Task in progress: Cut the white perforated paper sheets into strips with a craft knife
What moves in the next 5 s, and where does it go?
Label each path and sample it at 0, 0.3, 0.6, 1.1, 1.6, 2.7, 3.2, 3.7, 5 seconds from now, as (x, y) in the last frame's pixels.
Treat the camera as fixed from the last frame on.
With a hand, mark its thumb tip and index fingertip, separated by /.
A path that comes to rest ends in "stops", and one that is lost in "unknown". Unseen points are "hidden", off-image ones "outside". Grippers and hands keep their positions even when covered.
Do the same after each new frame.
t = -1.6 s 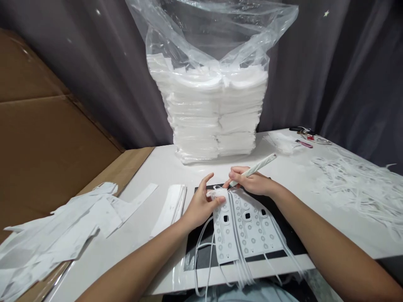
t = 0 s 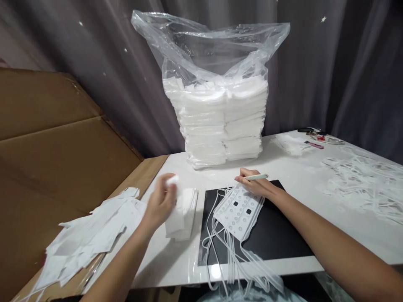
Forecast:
white craft knife: (255, 177) (258, 173) (262, 172) (258, 169) (257, 169) (259, 173) (260, 174) (259, 175) (257, 172)
white perforated paper strip: (174, 210) (180, 212) (183, 204) (183, 204) (183, 204) (183, 204) hidden hidden hidden
white perforated paper strip: (229, 206) (228, 207) (225, 212) (221, 214) (219, 214) (226, 210) (182, 217) (197, 217) hidden
white perforated paper strip: (245, 218) (243, 217) (239, 216) (235, 217) (235, 217) (254, 194) (244, 193) (243, 194) (230, 201)
left hand: (174, 185)/(174, 180) (197, 189)/(191, 176) (235, 196)/(224, 171) (231, 191)/(216, 171) (230, 191)/(217, 172) (218, 218)/(225, 223) (181, 189)/(175, 186) (191, 203)/(186, 188) (228, 191)/(212, 168)
right hand: (236, 177)/(245, 181) (234, 173)/(241, 179) (242, 167)/(241, 177) (244, 165)/(243, 180) (244, 165)/(242, 180) (248, 173)/(252, 175) (248, 172)/(253, 174) (247, 174)/(251, 176) (232, 179)/(243, 184)

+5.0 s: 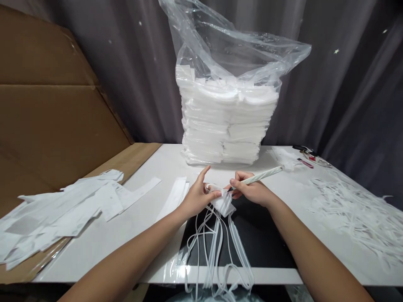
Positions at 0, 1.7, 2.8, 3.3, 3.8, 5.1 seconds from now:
white craft knife: (255, 179) (253, 179) outside (379, 261) (386, 285) (228, 205)
white perforated paper strip: (221, 202) (109, 215) hidden hidden hidden hidden
bunch of thin white paper offcuts: (218, 245) (218, 224) (392, 217) (355, 208) (355, 208) hidden
left hand: (222, 192)/(208, 166) (76, 157)/(80, 157) (197, 204)/(194, 189) (297, 188)/(286, 174) (304, 199)/(295, 181) (187, 204)/(171, 210)
right hand: (229, 180)/(238, 188) (243, 175)/(246, 180) outside (372, 227)/(380, 234) (359, 236)/(375, 249) (239, 200)/(237, 192)

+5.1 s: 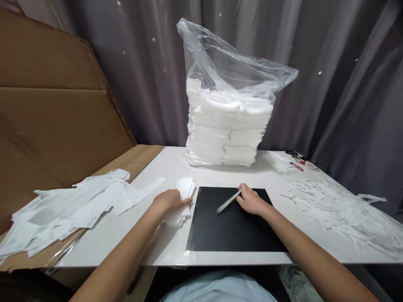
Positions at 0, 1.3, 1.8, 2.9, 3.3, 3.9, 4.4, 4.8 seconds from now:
white craft knife: (229, 201) (226, 169) stops
stack of trimmed white paper strips: (181, 201) (221, 187) (224, 182) (222, 184) (228, 185) stops
left hand: (193, 200)/(178, 205) (218, 192)/(217, 180) (218, 190)/(217, 176) (217, 189)/(214, 180) (219, 192)/(226, 181) (216, 192)/(222, 182) (216, 192)/(222, 182) (216, 193)/(220, 186)
right hand: (240, 197)/(237, 190) (229, 198)/(227, 178) (229, 192)/(230, 174) (228, 192)/(228, 182) (230, 193)/(227, 182) (232, 194)/(227, 171) (233, 193)/(231, 172) (232, 193)/(232, 172)

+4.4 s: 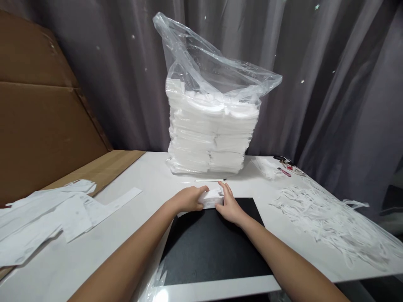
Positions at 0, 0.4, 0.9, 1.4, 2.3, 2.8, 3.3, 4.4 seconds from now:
stack of trimmed white paper strips: (210, 199) (208, 200) (208, 199) (207, 200) (205, 201) (164, 158) (174, 162) (186, 168)
left hand: (199, 206)/(207, 194) (200, 208)/(205, 199) (198, 207)/(201, 201) (195, 207)/(200, 202) (195, 209)/(201, 203) (175, 158)/(177, 154) (180, 159)/(184, 155) (188, 167)/(191, 154)
right hand: (218, 207)/(217, 182) (218, 207)/(218, 182) (218, 202)/(223, 180) (215, 206)/(217, 185) (213, 208)/(216, 181) (217, 192)/(223, 177) (212, 166)/(211, 165) (181, 178)/(196, 154)

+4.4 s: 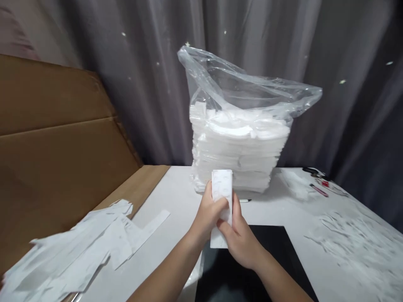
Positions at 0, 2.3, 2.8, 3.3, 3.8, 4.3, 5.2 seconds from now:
clear plastic bag of stacked strips: (239, 134) (226, 151) (226, 148) (227, 148) (235, 143) (243, 135) (243, 135)
white patterned paper strip: (150, 229) (150, 229) (150, 229) (150, 229) (150, 231) (150, 233) (250, 254)
left hand: (224, 205)/(224, 187) (201, 89)/(206, 98) (206, 94)/(210, 102) (200, 77)/(201, 81) (201, 84)/(204, 69) (149, 244)/(148, 234) (186, 224)/(185, 214)

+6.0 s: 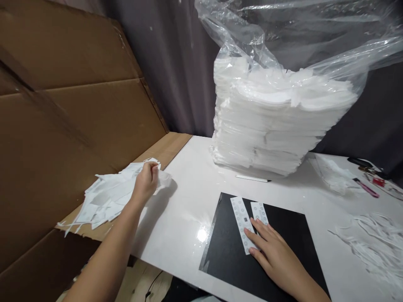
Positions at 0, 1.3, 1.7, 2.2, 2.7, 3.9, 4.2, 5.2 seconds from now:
white patterned paper strip: (157, 174) (248, 245) stops
white patterned paper strip: hidden hidden (143, 180) (152, 172) (144, 182) (232, 222) stops
white patterned paper strip: hidden hidden hidden hidden hidden (153, 182) (152, 181) (139, 154)
left hand: (158, 169)/(161, 166) (163, 184)/(160, 183) (156, 191)/(153, 183) (151, 166)/(151, 166) (154, 181)/(145, 182) (207, 181)/(203, 177) (158, 180)/(152, 181) (148, 157)/(141, 157)
right hand: (251, 248)/(243, 230) (276, 227)/(268, 224) (272, 232)/(265, 226) (273, 228)/(265, 223) (273, 231)/(266, 226) (279, 227)/(272, 219) (275, 231)/(269, 223) (274, 233)/(268, 224)

